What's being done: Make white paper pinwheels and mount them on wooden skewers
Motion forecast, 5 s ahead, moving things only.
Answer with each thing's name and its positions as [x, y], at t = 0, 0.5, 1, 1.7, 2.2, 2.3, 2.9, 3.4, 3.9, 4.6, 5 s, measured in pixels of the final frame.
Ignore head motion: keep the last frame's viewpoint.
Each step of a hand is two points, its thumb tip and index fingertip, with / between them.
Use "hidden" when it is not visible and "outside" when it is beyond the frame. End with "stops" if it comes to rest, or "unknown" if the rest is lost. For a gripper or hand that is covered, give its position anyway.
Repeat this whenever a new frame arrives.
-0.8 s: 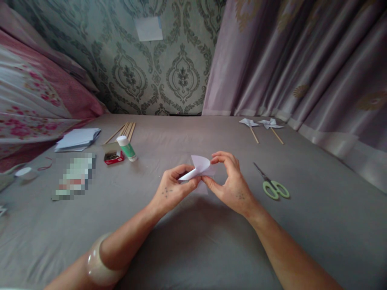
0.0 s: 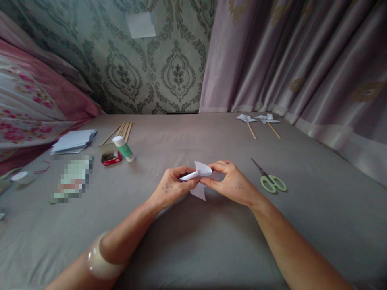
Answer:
white paper pinwheel: [200, 175] [200, 177] [199, 179] [197, 180] [198, 180] [198, 180] [198, 180] [198, 180] [197, 180] [198, 173] [201, 167]
left hand: [201, 181]/[200, 179] [200, 180]/[199, 179] [199, 181]/[197, 178] [200, 182]/[197, 179] [200, 182]/[196, 180] [199, 182]/[196, 180] [200, 183]/[195, 180] [199, 182]/[195, 180] [200, 183]/[194, 180] [198, 175]/[196, 172] [198, 173]/[198, 172]
right hand: [201, 179]/[200, 175] [200, 180]/[199, 177] [199, 181]/[198, 178] [197, 182]/[196, 178] [197, 182]/[198, 178] [197, 182]/[198, 178] [197, 182]/[198, 179] [197, 182]/[198, 179] [197, 182]/[199, 179] [202, 170]/[200, 175] [205, 166]/[203, 169]

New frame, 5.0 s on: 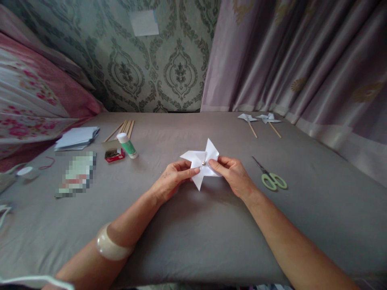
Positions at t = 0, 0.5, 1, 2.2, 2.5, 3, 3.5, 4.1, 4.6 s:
white paper pinwheel: [204, 164] [200, 168] [202, 171] [203, 167] [202, 168] [202, 168] [199, 170] [208, 163] [202, 168]
left hand: [200, 170]/[200, 168] [197, 169]/[195, 166] [196, 169]/[196, 167] [201, 170]/[203, 171] [200, 170]/[202, 172] [200, 170]/[202, 170] [199, 169]/[200, 172] [169, 142]/[171, 158] [178, 169]/[176, 174]
right hand: [208, 163]/[205, 166] [208, 167]/[205, 166] [209, 170]/[205, 168] [205, 164]/[202, 168] [205, 164]/[203, 168] [208, 159]/[201, 167] [200, 171]/[198, 168] [207, 163]/[209, 162] [205, 171]/[204, 166]

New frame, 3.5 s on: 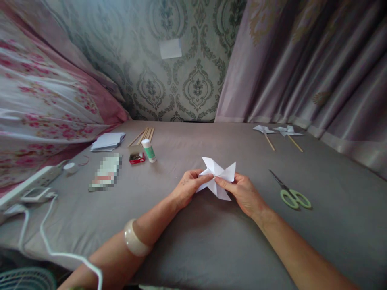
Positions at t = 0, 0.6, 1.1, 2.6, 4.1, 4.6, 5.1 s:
white paper pinwheel: [215, 177] [225, 173] [221, 175] [210, 181] [209, 173] [211, 173] [212, 176]
wooden skewer: hidden hidden hidden hidden hidden [142, 134] [150, 122]
left hand: [215, 176]/[215, 179] [189, 149]/[189, 163] [196, 174]/[193, 179] [118, 135]/[118, 135] [152, 140]/[146, 137] [150, 138]/[145, 135] unknown
right hand: [216, 178]/[213, 175] [223, 171]/[224, 170] [220, 179]/[219, 174] [214, 181]/[214, 181] stops

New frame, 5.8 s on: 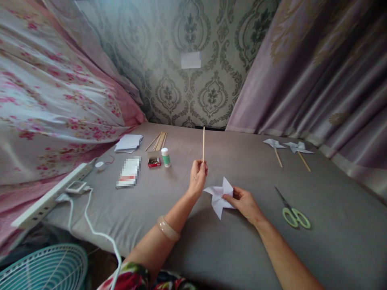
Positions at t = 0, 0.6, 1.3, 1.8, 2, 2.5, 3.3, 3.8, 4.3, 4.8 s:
white paper pinwheel: [221, 197] [228, 188] [236, 189] [236, 189] [236, 189] [236, 189] [236, 189] [229, 189] [225, 188] [221, 187]
wooden skewer: [203, 153] [212, 161] [219, 164] [233, 176] [236, 179] [230, 194] [208, 196] [206, 192] stops
left hand: [207, 160]/[206, 164] [212, 167]/[215, 170] [218, 171]/[220, 177] [232, 184]/[229, 188] [235, 187]/[231, 194] [226, 176]/[225, 184] [207, 163]/[207, 169] [211, 169]/[212, 166] stops
right hand: [223, 196]/[223, 192] [228, 189]/[229, 180] [243, 174]/[240, 174] [242, 162]/[237, 161] [245, 165]/[239, 165] [237, 173]/[230, 174] [243, 175]/[243, 184] [232, 191]/[236, 194] [225, 190]/[229, 191] [221, 190]/[223, 190]

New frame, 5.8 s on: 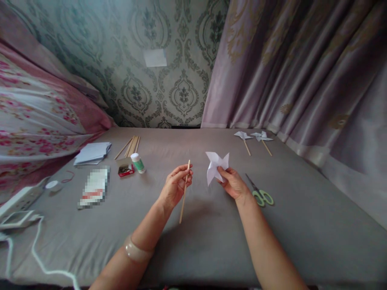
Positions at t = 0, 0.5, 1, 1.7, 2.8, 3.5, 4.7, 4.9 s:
white paper pinwheel: [216, 167] [220, 172] [217, 180] [214, 179] [211, 178] [203, 170] [201, 160] [200, 160]
wooden skewer: [185, 191] [198, 194] [199, 197] [199, 197] [199, 198] [195, 200] [198, 188] [197, 187]
left hand: [191, 171]/[192, 167] [209, 177]/[208, 172] [210, 185]/[211, 181] [210, 185]/[210, 181] [211, 186]/[210, 182] [206, 184]/[205, 180] [203, 185]/[204, 184] [202, 184]/[203, 184]
right hand: [216, 169]/[216, 167] [219, 174]/[218, 177] [219, 178]/[217, 184] [214, 179]/[215, 182] [213, 178]/[216, 183] [210, 175]/[209, 173] [205, 162]/[206, 161] [202, 161]/[203, 160]

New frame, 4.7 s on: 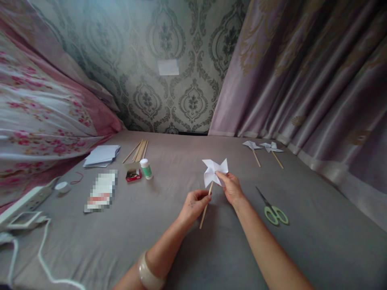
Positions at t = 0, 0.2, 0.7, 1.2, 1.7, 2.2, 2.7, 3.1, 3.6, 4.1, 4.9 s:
white paper pinwheel: [215, 172] [212, 171] [214, 172] [215, 172] [217, 172] [218, 173] [216, 175] [216, 175] [223, 170] [208, 158] [213, 161]
wooden skewer: [208, 200] [207, 199] [208, 199] [208, 199] [210, 199] [210, 200] [209, 204] [208, 202] [214, 196] [205, 184] [207, 187]
left hand: [214, 197]/[214, 196] [213, 196]/[212, 195] [216, 196]/[214, 197] [216, 197]/[214, 196] [217, 198]/[215, 197] [217, 199]/[216, 200] [215, 201]/[214, 203] [214, 198]/[213, 202] [218, 201]/[216, 205] [210, 189]/[207, 193] [213, 192]/[210, 196]
right hand: [216, 172]/[216, 171] [213, 171]/[213, 170] [215, 172]/[214, 171] [215, 172]/[213, 171] [219, 170]/[217, 170] [218, 172]/[218, 172] [214, 175]/[215, 175] [216, 174]/[216, 174] [226, 169]/[223, 171] [215, 174]/[213, 172] [223, 179]/[217, 180]

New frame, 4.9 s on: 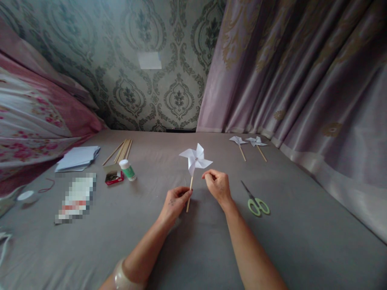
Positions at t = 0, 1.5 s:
right hand: [207, 176]/[202, 178] [202, 187]/[198, 192]

